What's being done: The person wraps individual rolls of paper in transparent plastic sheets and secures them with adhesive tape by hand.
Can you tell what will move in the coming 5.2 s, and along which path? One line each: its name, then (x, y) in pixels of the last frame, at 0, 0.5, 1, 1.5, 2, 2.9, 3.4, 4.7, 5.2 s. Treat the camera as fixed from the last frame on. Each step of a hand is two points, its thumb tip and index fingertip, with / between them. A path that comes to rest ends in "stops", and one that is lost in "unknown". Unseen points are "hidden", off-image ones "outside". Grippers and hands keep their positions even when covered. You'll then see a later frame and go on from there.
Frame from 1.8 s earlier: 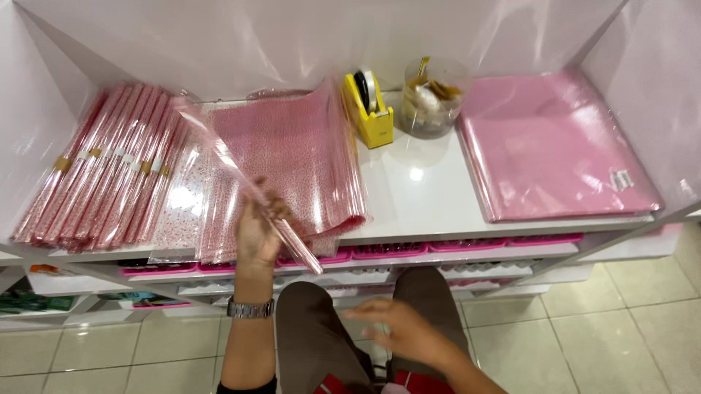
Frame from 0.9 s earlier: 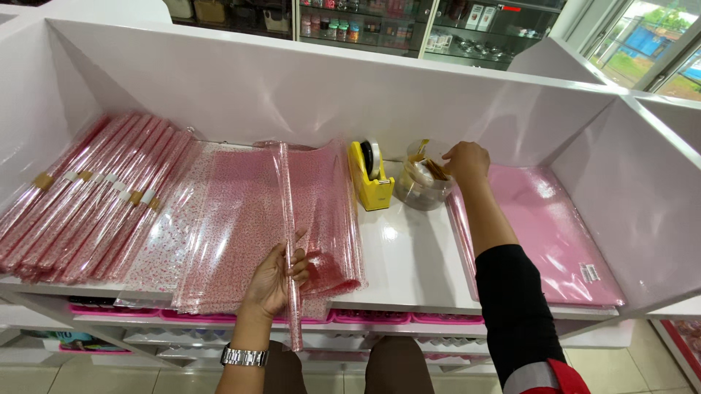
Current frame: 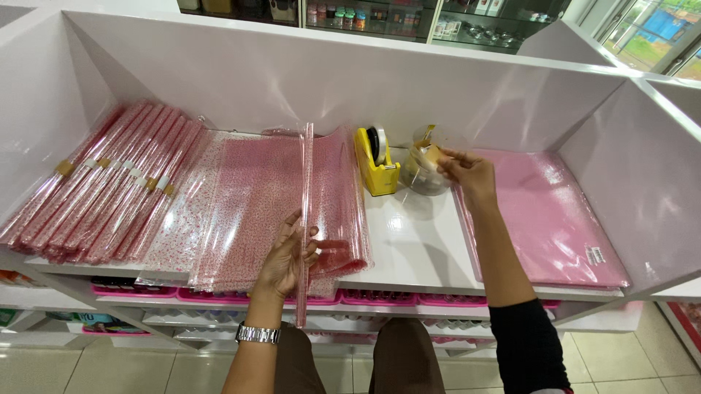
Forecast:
rolled pink speckled wrapping film: (306, 224) (308, 224) (334, 260) (345, 267) (347, 263) (349, 269) (356, 287) (362, 297) (362, 296)
small golden-brown paper strip: (434, 156) (371, 232) (344, 287) (342, 293) (338, 298) (323, 289) (347, 303) (358, 314) (358, 311)
left hand: (303, 230)/(302, 211) (306, 243)/(302, 217) (329, 300)/(323, 268) (333, 303)/(327, 274) (332, 308)/(310, 310) (338, 311)/(314, 310) (346, 318)/(332, 309) (343, 320)/(366, 305) (355, 321)/(360, 311)
right hand: (439, 159)/(444, 151) (374, 238)/(374, 228) (345, 286)/(348, 277) (347, 288)/(348, 281) (345, 295)/(346, 283) (348, 303)/(351, 277) (351, 310)/(362, 255) (355, 315)/(341, 294) (358, 319)/(344, 273)

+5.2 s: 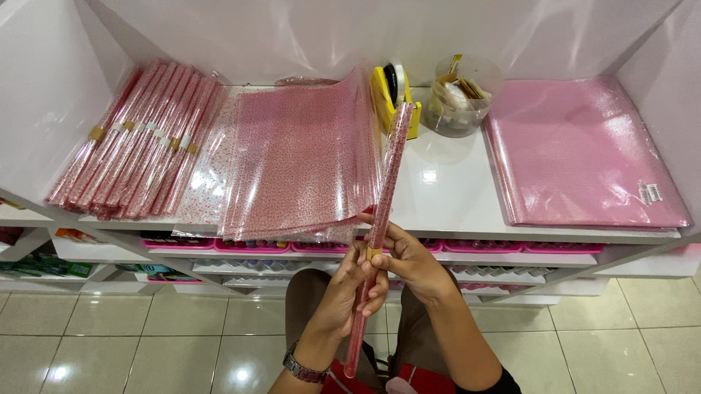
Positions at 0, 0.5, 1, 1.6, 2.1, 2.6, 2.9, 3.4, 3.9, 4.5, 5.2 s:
rolled pink speckled wrapping film: (378, 238) (377, 239) (295, 186) (315, 173) (318, 173) (319, 174) (334, 176) (358, 191) (364, 194) (366, 202) (262, 144)
small golden-brown paper strip: (373, 253) (374, 257) (298, 191) (314, 176) (318, 176) (320, 177) (332, 186) (346, 208) (351, 212) (358, 225) (254, 161)
piece of clear adhesive tape: hidden hidden hidden hidden (412, 106) (422, 120) (371, 185) (350, 212) hidden hidden hidden
left hand: (370, 261)/(377, 252) (372, 261)/(376, 253) (296, 196)/(303, 197) (317, 181)/(311, 191) (320, 182)/(314, 192) (320, 182)/(314, 192) (333, 195)/(327, 197) (357, 214)/(349, 213) (354, 225)/(347, 224) (349, 217)/(354, 231) (239, 208)/(234, 196)
right hand: (372, 259)/(359, 217) (379, 251)/(364, 211) (420, 133)/(418, 122) (412, 95)/(416, 97) (419, 103)/(422, 105) (421, 118)/(424, 125) (367, 189)/(371, 184) (352, 213)/(373, 198) (357, 212)/(384, 197) (362, 224)/(387, 190) (425, 185)/(439, 169)

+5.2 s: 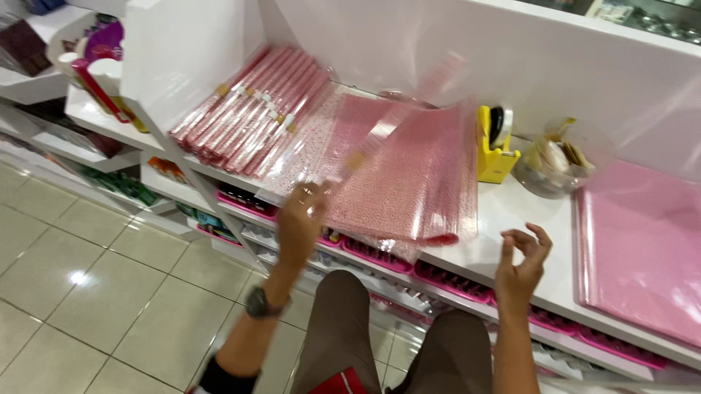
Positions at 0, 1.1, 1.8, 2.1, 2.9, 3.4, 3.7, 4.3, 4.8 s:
rolled pink speckled wrapping film: (367, 148) (234, 94) hidden hidden hidden hidden hidden hidden hidden
transparent red-speckled plastic sheet: hidden hidden (391, 166) (390, 168) (396, 167) (401, 169) (406, 172) (408, 168) (433, 173)
left hand: (325, 197)/(326, 186) (204, 113)/(195, 90) (360, 236)/(365, 226) (354, 225)/(357, 222) (361, 195)/(355, 194) (371, 203)/(369, 204) (374, 208)/(373, 208) (446, 258)/(441, 232) (446, 240)/(458, 221)
right hand: (508, 236)/(527, 226) (486, 238)/(502, 226) (488, 237)/(502, 228) (492, 238)/(501, 229) (469, 218)/(465, 200) (436, 234)/(442, 215) (397, 226)/(400, 215) (443, 178)/(438, 155) (474, 188)/(470, 188)

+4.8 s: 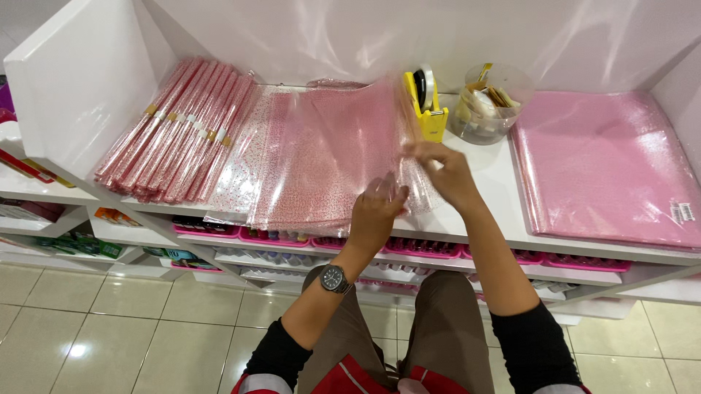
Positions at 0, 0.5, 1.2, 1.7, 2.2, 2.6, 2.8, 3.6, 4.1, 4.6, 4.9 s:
transparent red-speckled plastic sheet: (367, 148) (372, 149) (362, 151) (347, 138) (327, 143) (332, 156) (335, 154) (339, 154) (367, 153) (448, 140) (518, 135)
left hand: (401, 208)/(405, 187) (395, 210)/(397, 181) (380, 203)/(342, 173) (365, 173)/(362, 152) (386, 218)/(369, 169) (386, 210)/(373, 208) (396, 202)/(363, 172) (381, 213)/(369, 176) (364, 198)/(360, 170) (369, 205)/(373, 174) (398, 220)/(375, 180)
right hand: (407, 153)/(404, 154) (421, 158)/(417, 130) (402, 157)/(401, 135) (378, 145)/(385, 120) (373, 165)/(384, 140) (398, 166)/(401, 137) (401, 164)/(403, 136) (401, 166)/(405, 139) (417, 152)/(416, 128) (517, 118)/(512, 88) (595, 117)/(576, 45)

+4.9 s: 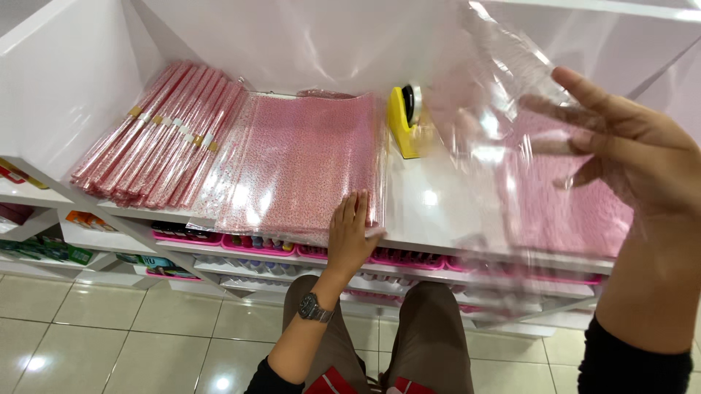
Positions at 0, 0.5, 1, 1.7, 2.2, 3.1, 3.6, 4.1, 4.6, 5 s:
transparent red-speckled plastic sheet: (504, 153) (305, 184) (321, 176) (330, 186) (329, 181) (331, 153) (342, 173) (334, 170) (317, 169) (319, 166)
left hand: (386, 232)/(364, 191) (337, 244)/(341, 189) (261, 218)/(301, 186) (280, 220)/(294, 206) (332, 248)/(338, 227) (255, 41)/(255, 39) (351, 133)/(350, 126) (278, 336)/(308, 254) (278, 293)/(281, 283) (253, 265)/(261, 265)
right hand: (575, 140)/(558, 74) (437, 132)/(410, 145) (374, 110)/(365, 107) (369, 227)/(363, 224) (365, 228)/(370, 235) (383, 241)/(373, 243) (383, 242)/(376, 244) (393, 237)/(384, 236) (439, 216)/(442, 213) (435, 217)/(444, 218)

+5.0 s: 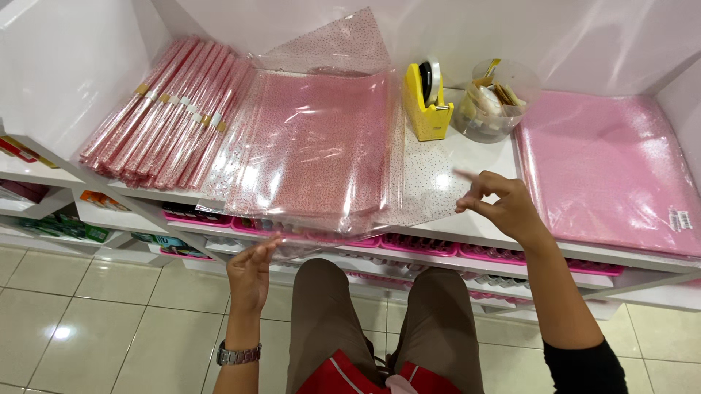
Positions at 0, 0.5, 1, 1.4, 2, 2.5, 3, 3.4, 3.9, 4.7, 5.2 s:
transparent red-speckled plastic sheet: (329, 148) (327, 148) (331, 149) (332, 149) (334, 155) (343, 179) (352, 189) (353, 204) (359, 215) stops
left hand: (262, 249)/(269, 248) (253, 242)/(261, 248) (322, 225)/(327, 208) (333, 225)/(326, 208) (308, 226)/(314, 221) (326, 242)/(331, 217) (318, 228)/(313, 225) (329, 239)/(321, 228) (336, 243)/(327, 233) (329, 221)/(328, 209) (342, 238)/(332, 224)
right hand: (449, 204)/(459, 205) (398, 210)/(393, 202) (389, 219)/(390, 209) (375, 217)/(382, 201) (392, 201)/(385, 194) (389, 224)/(393, 219) (391, 224)/(387, 214) (389, 222)/(385, 212) (397, 202)/(386, 194) (397, 216)/(394, 201) (397, 199)/(387, 194)

